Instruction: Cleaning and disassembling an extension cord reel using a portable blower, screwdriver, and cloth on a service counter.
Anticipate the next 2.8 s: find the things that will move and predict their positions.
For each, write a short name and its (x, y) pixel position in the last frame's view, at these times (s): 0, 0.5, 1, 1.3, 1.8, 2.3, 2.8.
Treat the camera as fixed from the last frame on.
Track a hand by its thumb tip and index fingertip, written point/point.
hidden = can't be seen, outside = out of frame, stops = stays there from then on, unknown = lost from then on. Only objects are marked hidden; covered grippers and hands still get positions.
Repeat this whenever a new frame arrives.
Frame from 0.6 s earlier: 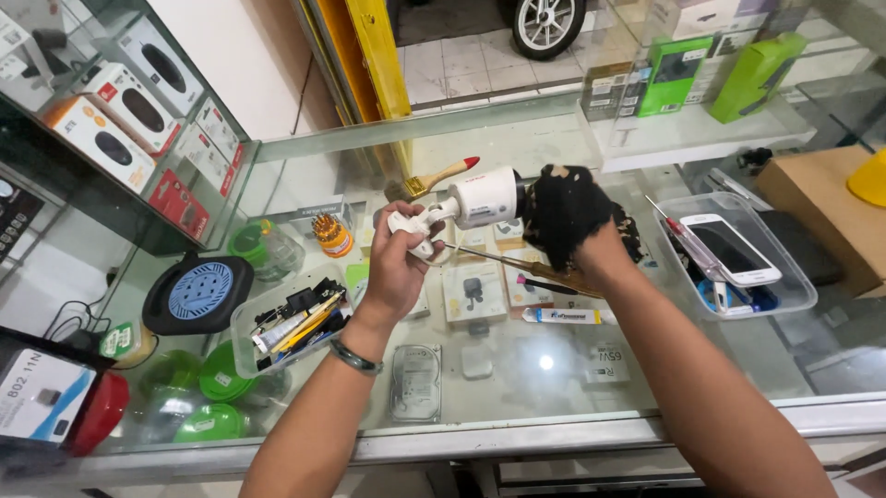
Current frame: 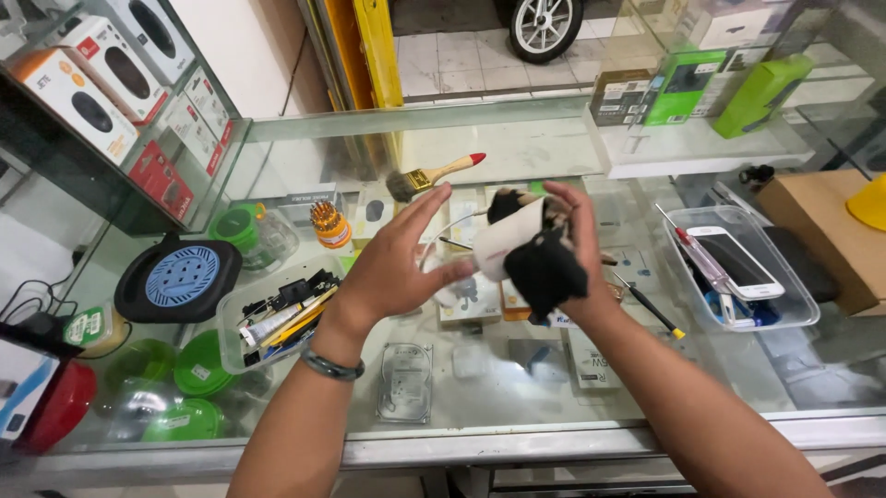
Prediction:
white security camera: (507, 241) (468, 248) (438, 244) (441, 249) (445, 246) (459, 251) (475, 256)
black patterned cloth: (544, 263) (560, 234) (462, 304) (461, 311) (454, 318) (456, 325) (463, 332)
left hand: (476, 272)/(450, 191) (489, 305)/(458, 205) (444, 277)/(451, 210) (445, 278)/(452, 214) (452, 266)/(463, 212) (470, 276)/(471, 215) (486, 281)/(490, 232)
right hand: (517, 253)/(556, 185) (577, 213)/(609, 160) (472, 299)/(454, 239) (472, 298)/(455, 247) (463, 314)/(453, 241) (443, 304)/(472, 215) (470, 278)/(492, 221)

